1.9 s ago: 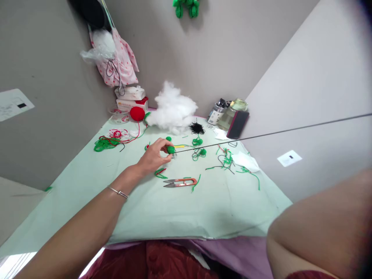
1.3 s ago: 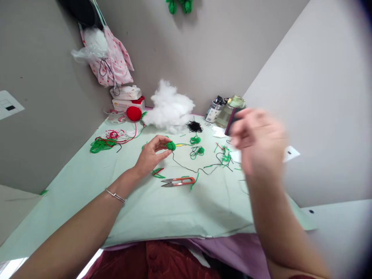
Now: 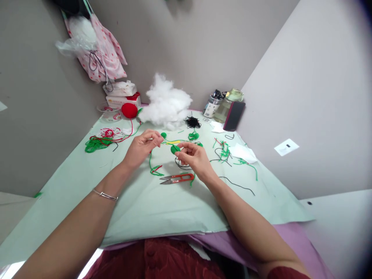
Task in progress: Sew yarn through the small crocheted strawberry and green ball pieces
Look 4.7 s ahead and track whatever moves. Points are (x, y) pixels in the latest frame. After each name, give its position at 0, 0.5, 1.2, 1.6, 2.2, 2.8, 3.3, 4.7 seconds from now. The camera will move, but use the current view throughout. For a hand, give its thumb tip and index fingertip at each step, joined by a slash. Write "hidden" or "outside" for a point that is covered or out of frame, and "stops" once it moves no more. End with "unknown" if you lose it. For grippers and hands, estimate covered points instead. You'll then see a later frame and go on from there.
black yarn threaded on a needle: (179, 164) (181, 164) (182, 163) (182, 163) (187, 160) (184, 162) stops
left hand: (164, 139)/(158, 147) (175, 151)/(173, 146) (174, 148)/(174, 143) (175, 149)/(174, 147) (168, 143)/(171, 143) (168, 142)/(171, 142) (172, 145)/(173, 143) (176, 148)/(175, 145)
right hand: (175, 152)/(177, 149) (175, 151)/(177, 148) (177, 151)/(178, 155) (177, 153)/(178, 158) (187, 145)/(180, 146) (188, 146)/(187, 149) (181, 153)/(180, 156) (179, 150)/(182, 156)

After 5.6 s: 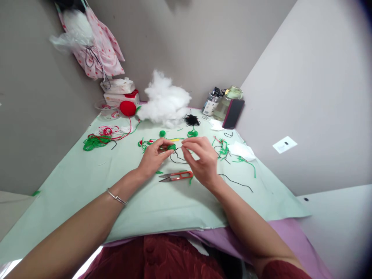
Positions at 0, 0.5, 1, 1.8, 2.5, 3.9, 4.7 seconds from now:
small green crocheted ball: (171, 147) (160, 144) (167, 141) (171, 144) (174, 148) (173, 147) (169, 148)
black yarn threaded on a needle: (179, 158) (182, 163) (187, 171) (190, 175) (191, 176) (190, 176) (184, 175)
left hand: (176, 150)/(175, 146) (165, 147)/(163, 142) (167, 139)/(168, 138) (172, 146)/(172, 141) (175, 152)/(174, 145) (176, 152)/(177, 144) (173, 153)/(176, 149)

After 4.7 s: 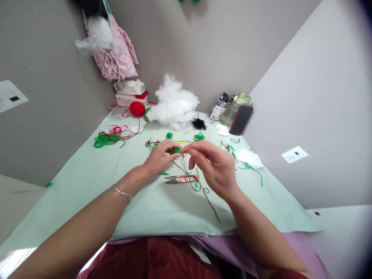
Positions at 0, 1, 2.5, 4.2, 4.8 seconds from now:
small green crocheted ball: (176, 150) (177, 146) (182, 149) (172, 143) (167, 138)
black yarn threaded on a needle: (193, 178) (197, 161) (183, 158) (217, 155) (187, 162)
short green yarn scrap: (197, 184) (201, 149) (176, 171) (234, 154) (164, 197)
left hand: (180, 155)/(182, 152) (178, 145)/(178, 145) (182, 148)/(181, 148) (172, 139)/(170, 145) (167, 133)/(164, 140)
right hand: (191, 151)/(185, 156) (225, 129)/(217, 126) (191, 154)/(191, 156) (276, 122)/(251, 123) (175, 208)/(178, 211)

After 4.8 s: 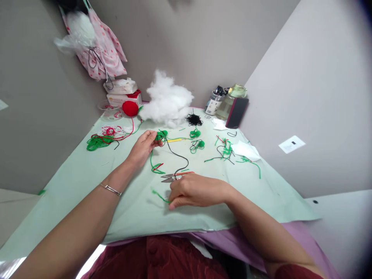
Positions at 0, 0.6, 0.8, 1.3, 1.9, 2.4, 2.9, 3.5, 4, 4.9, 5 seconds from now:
small green crocheted ball: (160, 136) (175, 151) (176, 151) (178, 155) (175, 148) (177, 149) (177, 148) (177, 150) (179, 152) (179, 149) (178, 148)
black yarn threaded on a needle: (181, 160) (180, 157) (180, 158) (182, 159) (191, 150) (185, 153) (186, 154) (186, 155) (188, 155) (186, 157) (186, 158)
left hand: (159, 131)/(157, 138) (178, 145)/(175, 152) (178, 145)/(174, 152) (180, 151)/(178, 154) (175, 142)/(179, 148) (178, 147)/(180, 145) (178, 150)/(179, 145) (179, 155)/(178, 148) (182, 157)/(181, 150) (181, 153)/(181, 145) (181, 151)/(179, 143)
right hand: (171, 206)/(174, 210) (184, 146)/(183, 150) (189, 146)/(186, 149) (193, 145)/(193, 150) (209, 135)/(202, 128) (193, 146)/(190, 149) (195, 147)/(191, 152) (189, 151)/(189, 154) (190, 152)/(186, 153) (185, 151)/(187, 152) (184, 151)/(185, 149)

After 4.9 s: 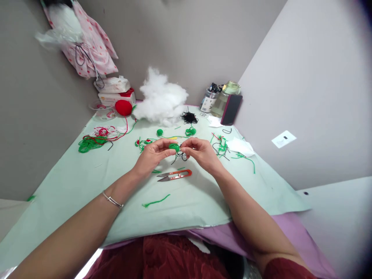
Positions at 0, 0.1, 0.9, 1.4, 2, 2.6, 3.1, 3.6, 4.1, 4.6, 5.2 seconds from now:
small green crocheted ball: (174, 148) (173, 147) (172, 148) (171, 149) (167, 147) (167, 148) (162, 143) (167, 145) (167, 145) (167, 146) (169, 147)
black yarn threaded on a needle: (182, 156) (181, 156) (180, 158) (179, 153) (209, 151) (181, 157) (186, 152) (182, 156) (174, 154) stops
left hand: (177, 151)/(176, 144) (177, 149)/(174, 142) (178, 152)/(177, 146) (174, 151)/(174, 150) (169, 146)/(169, 148) (171, 146)/(172, 151) (163, 138)/(167, 145) (169, 142)/(172, 141) (169, 143)/(172, 142) (169, 146)/(171, 142) (170, 144)/(173, 145)
right hand: (180, 150)/(182, 150) (179, 149)/(181, 147) (177, 148)/(180, 154) (198, 127)/(201, 139) (246, 98)/(245, 109) (184, 140)/(183, 145) (199, 136)/(196, 131) (180, 148)/(177, 148) (180, 150)/(176, 153) stops

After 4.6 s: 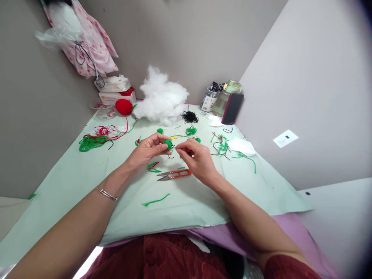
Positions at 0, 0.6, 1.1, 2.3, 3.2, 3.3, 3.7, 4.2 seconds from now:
small green crocheted ball: (167, 145) (169, 146) (169, 145) (168, 145) (169, 143) (169, 144) (168, 143) (173, 151)
black yarn threaded on a needle: (172, 154) (174, 154) (174, 154) (182, 158) stops
left hand: (169, 145)/(171, 142) (170, 143)/(173, 144) (169, 144)/(171, 143) (171, 147)/(168, 143) (172, 146)/(167, 141) (173, 148)/(169, 142) (171, 144)/(169, 141) (176, 150)/(178, 147)
right hand: (179, 150)/(176, 153) (180, 150)/(176, 152) (180, 150)/(176, 153) (178, 149)/(175, 151) (176, 150)/(179, 151) (176, 150)/(180, 152) (174, 151)/(177, 153) (180, 144)/(180, 146)

